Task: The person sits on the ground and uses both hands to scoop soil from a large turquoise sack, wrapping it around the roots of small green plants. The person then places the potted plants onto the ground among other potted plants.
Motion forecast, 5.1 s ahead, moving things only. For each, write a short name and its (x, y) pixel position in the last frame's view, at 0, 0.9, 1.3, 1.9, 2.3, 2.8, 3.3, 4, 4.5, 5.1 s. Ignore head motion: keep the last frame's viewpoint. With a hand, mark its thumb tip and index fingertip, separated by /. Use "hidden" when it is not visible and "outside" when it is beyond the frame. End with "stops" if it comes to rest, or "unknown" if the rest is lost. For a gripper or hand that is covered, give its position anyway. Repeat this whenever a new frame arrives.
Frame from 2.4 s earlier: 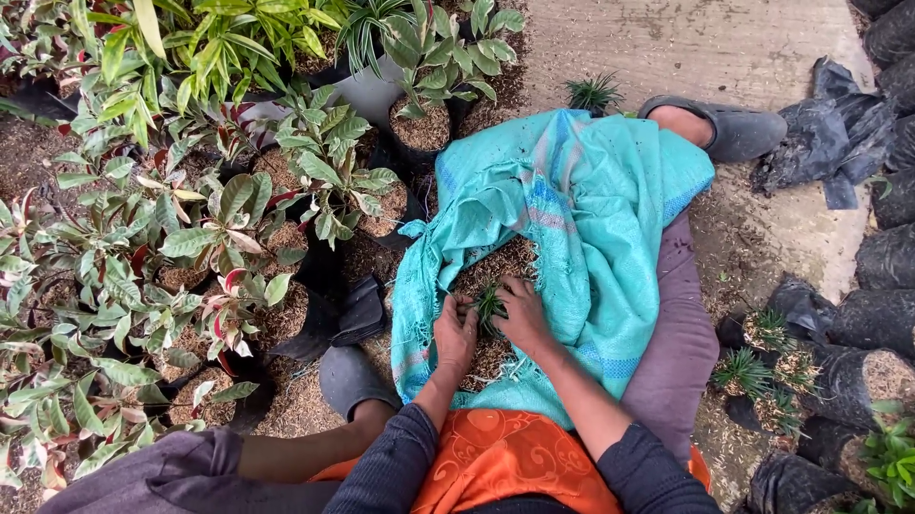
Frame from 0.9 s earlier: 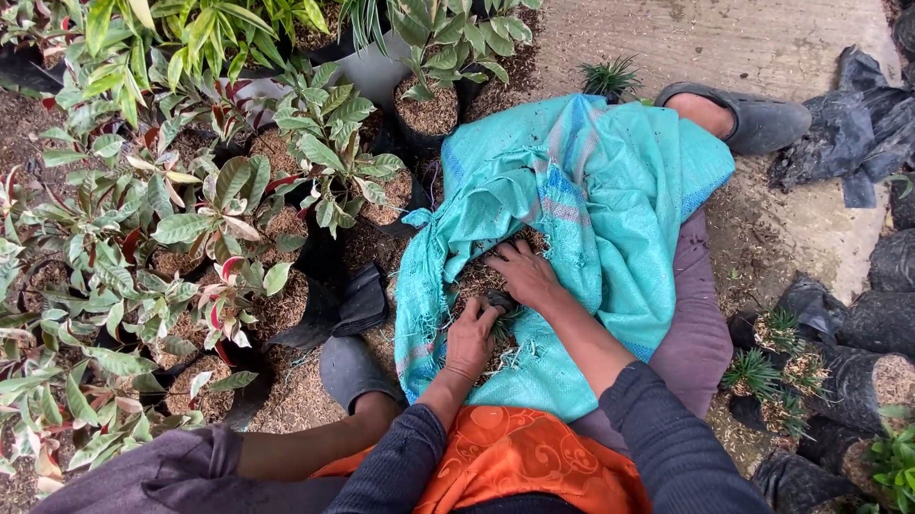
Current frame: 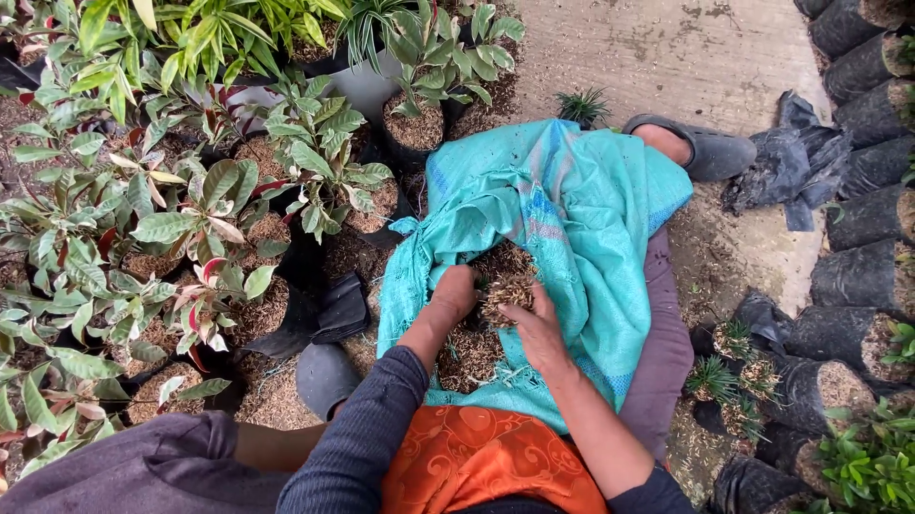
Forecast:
left hand: (481, 294)/(480, 287) (482, 289)/(482, 283) (484, 293)/(482, 286) (481, 297)/(483, 285) (484, 311)/(463, 289) (468, 318)/(466, 329) (469, 318)/(466, 330) (477, 309)/(480, 294) (479, 301)/(483, 289) (464, 317)/(448, 307)
right hand: (488, 300)/(527, 271) (509, 328)/(492, 316) (504, 318)/(502, 301) (492, 312)/(498, 290) (491, 311)/(500, 286) (496, 318)/(495, 287) (493, 319)/(497, 292) (507, 350)/(492, 335) (488, 315)/(500, 291) (488, 317)/(491, 298)

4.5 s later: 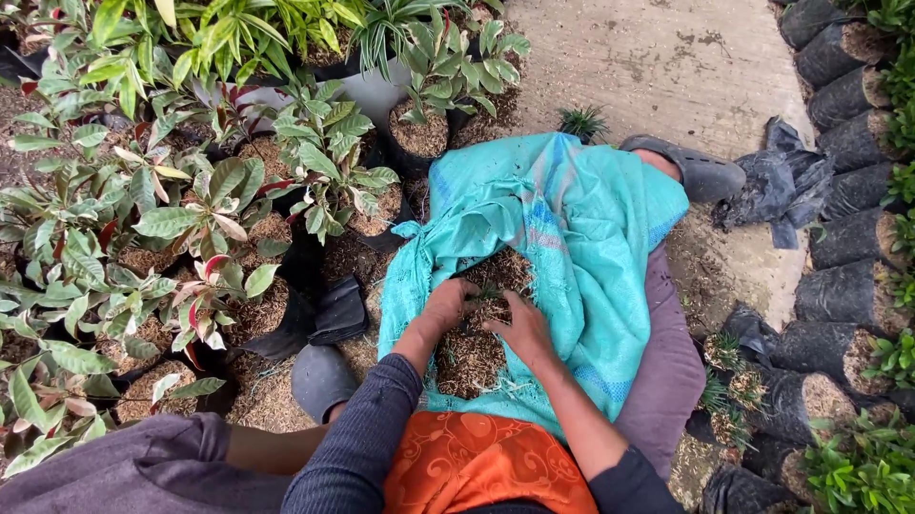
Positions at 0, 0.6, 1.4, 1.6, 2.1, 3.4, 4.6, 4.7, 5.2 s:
small grassy plant in black polybag: (488, 301) (475, 307) (486, 323) (485, 320) (479, 308) (478, 313) (487, 311) stops
left hand: (480, 306)/(484, 294) (466, 321)/(450, 311) (472, 320)/(465, 306) (491, 327)/(476, 304) (491, 316)/(473, 310) (486, 326)/(474, 316) (486, 319)/(479, 308) (485, 319)/(479, 308) (479, 323)/(475, 302)
right hand: (490, 319)/(502, 296) (490, 321)/(493, 302) (492, 323)/(488, 311) (492, 318)/(491, 305) (501, 296)/(494, 286) (498, 330)/(495, 323) (505, 322)/(511, 309) (499, 313)/(506, 300) (496, 321)/(493, 316)

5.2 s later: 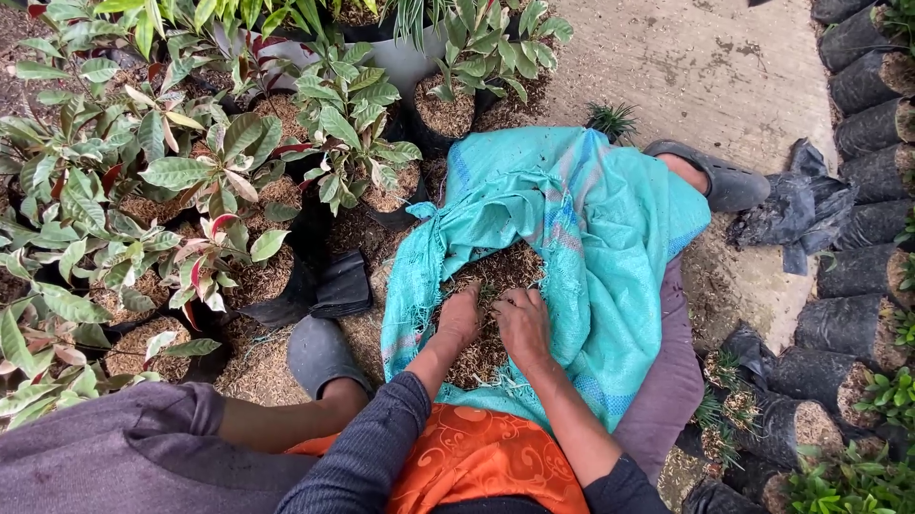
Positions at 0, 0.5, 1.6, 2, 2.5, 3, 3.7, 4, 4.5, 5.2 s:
small grassy plant in black polybag: (488, 298) (485, 296) (484, 300) (475, 303) (473, 312) (474, 311) (476, 318) (478, 314) (471, 319) (490, 324)
left hand: (478, 311)/(476, 289) (474, 307)/(472, 286) (465, 311)/(476, 299) (471, 316)/(451, 311) (473, 336)/(468, 342) (463, 330)/(453, 322) (469, 326)/(462, 337) (465, 322)/(462, 331) (462, 323)/(455, 328) (483, 342)/(484, 311)
right hand: (497, 312)/(495, 306) (505, 331)/(508, 322) (494, 307)/(493, 293) (498, 306)/(500, 294) (488, 319)/(488, 288) (474, 323)/(495, 308) (496, 320)/(499, 320) (483, 334)/(498, 301) (487, 329)/(484, 311) (508, 323)/(503, 303)

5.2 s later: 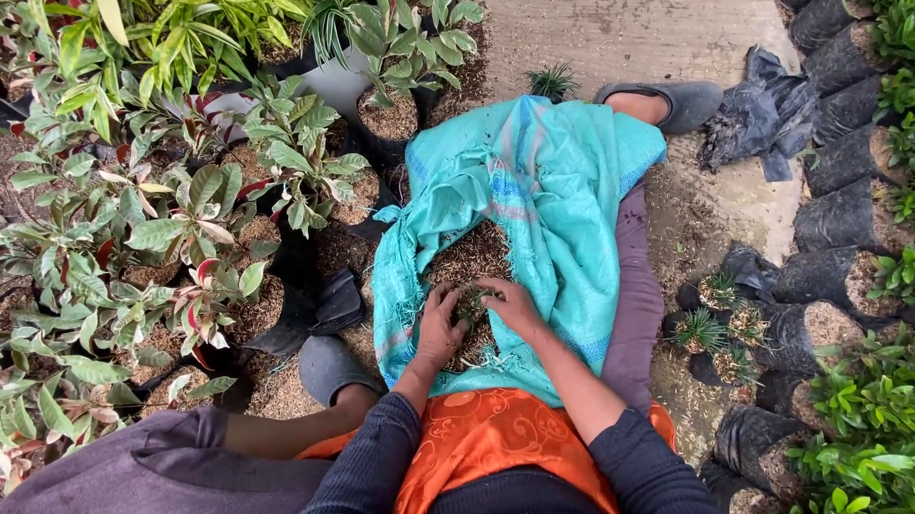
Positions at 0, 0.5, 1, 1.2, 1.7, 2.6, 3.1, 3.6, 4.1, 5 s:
small grassy plant in black polybag: (470, 304) (464, 299) (451, 295) (451, 293) (465, 294) (473, 305) (477, 301) (669, 294) (687, 367) (687, 367)
left hand: (469, 323)/(463, 294) (470, 306)/(458, 294) (455, 305)/(440, 288) (457, 303)/(441, 286) (436, 289)/(442, 286) (461, 302)/(461, 298) (470, 284)/(460, 287) (428, 263)/(440, 268) (438, 268)/(447, 280) (473, 305)/(475, 284)
right hand: (485, 299)/(478, 281) (499, 321)/(495, 311) (466, 294)/(467, 281) (463, 302)/(464, 294) (483, 293)/(481, 275) (491, 289)/(484, 282) (503, 287)/(501, 276) (696, 304)/(692, 283) (699, 379)/(707, 371) (639, 215)/(643, 196)

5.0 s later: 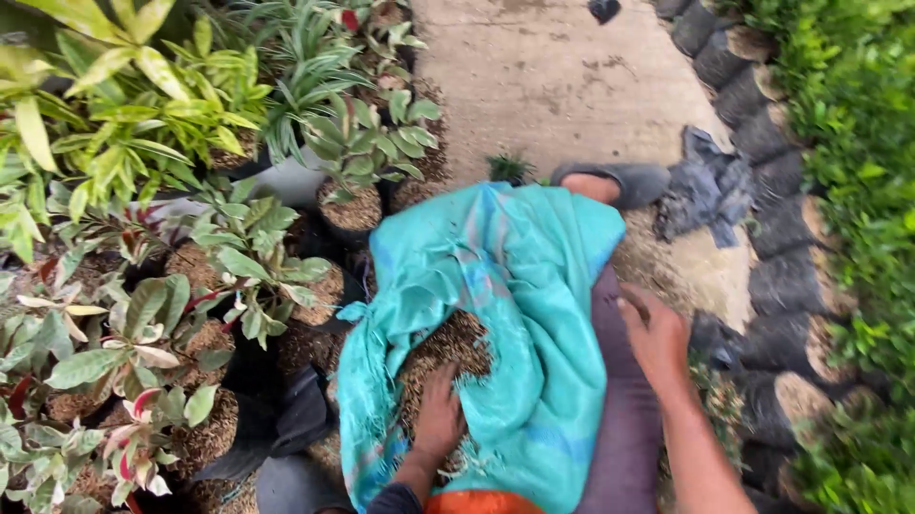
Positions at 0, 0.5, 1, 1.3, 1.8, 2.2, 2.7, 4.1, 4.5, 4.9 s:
small grassy plant in black polybag: (508, 170) (508, 167) (492, 158) (475, 284) (451, 413) (459, 408) (460, 414) (461, 405) stops
left hand: (461, 407)/(462, 382) (468, 423)/(460, 420) (464, 419)/(456, 410) (444, 389)/(446, 377) (443, 407)/(433, 389) (440, 408)/(437, 387) (444, 401)/(447, 391) (447, 421)/(443, 397) (448, 412)/(450, 408) (444, 413)/(440, 397)
right hand: (624, 310)/(626, 289) (497, 179)/(504, 160) (517, 155)/(505, 145) (504, 264)/(492, 255) (478, 383)/(468, 370) (478, 406)/(473, 378) (474, 403)/(462, 374) (479, 393)/(463, 377) (468, 382)/(466, 372) (469, 386)/(453, 374)

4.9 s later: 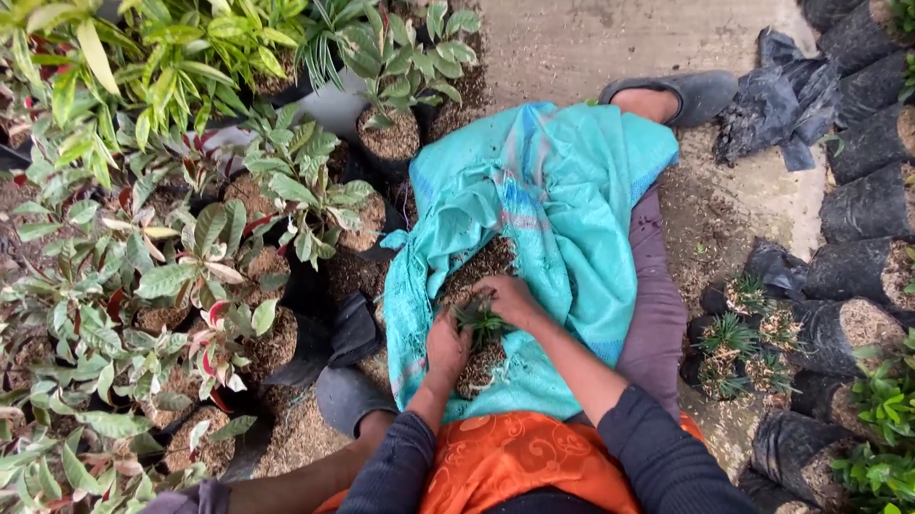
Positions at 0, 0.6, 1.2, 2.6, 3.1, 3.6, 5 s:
small grassy plant in black polybag: (479, 317) (477, 314) (470, 320) (473, 305) (476, 306) (481, 294) (478, 294)
left hand: (468, 324)/(464, 311) (462, 319)/(460, 306) (482, 327)/(477, 304) (479, 308)/(465, 300) (478, 302)/(466, 294) (488, 300)/(477, 292) (477, 290)/(469, 287)
right hand: (492, 301)/(476, 290) (486, 296)/(482, 290) (479, 306)/(473, 298) (505, 331)/(492, 320) (519, 335)/(508, 305) (493, 315)/(507, 280) (505, 329)/(492, 304)

